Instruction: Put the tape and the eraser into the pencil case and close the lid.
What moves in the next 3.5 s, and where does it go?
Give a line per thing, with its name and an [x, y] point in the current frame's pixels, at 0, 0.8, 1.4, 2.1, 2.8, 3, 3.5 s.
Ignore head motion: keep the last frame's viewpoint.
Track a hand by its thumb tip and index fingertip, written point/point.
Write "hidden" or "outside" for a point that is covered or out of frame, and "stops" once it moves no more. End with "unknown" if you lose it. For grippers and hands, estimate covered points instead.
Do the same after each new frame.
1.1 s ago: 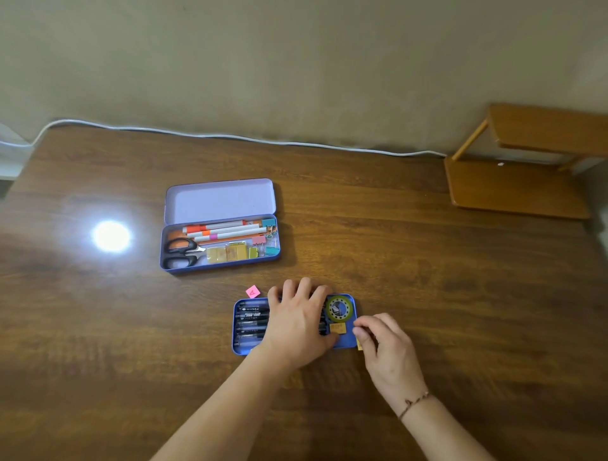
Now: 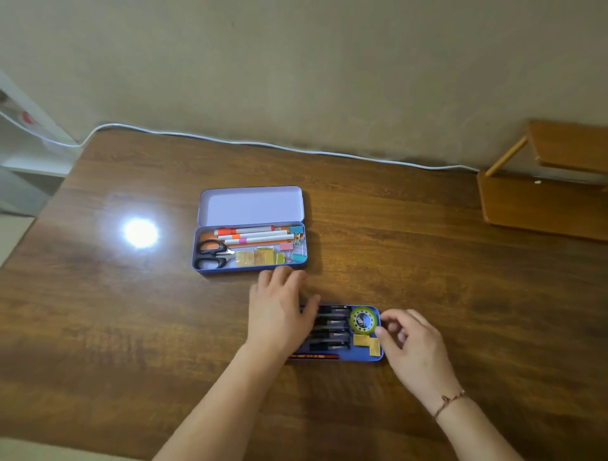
blue pen tray: [323, 333] [323, 333] [323, 333] [288, 301] [240, 239] stops
pink eraser with letter A: hidden [369, 346] [362, 353] [335, 316] [286, 256] stops
yellow eraser: [374, 347] hidden hidden [347, 309] [295, 247] [298, 251] [299, 251]
left hand: [319, 297]/[306, 277] [374, 347]/[388, 317] [349, 375]/[347, 300] [272, 332]/[266, 260] [230, 269]/[222, 206] [230, 273]/[223, 208] [217, 226]/[207, 201]
right hand: [377, 328]/[378, 317] [373, 340]/[372, 324] [365, 352]/[367, 340] [355, 297]/[351, 298] [297, 244]/[302, 241] [304, 243]/[304, 242] [308, 212]/[313, 209]

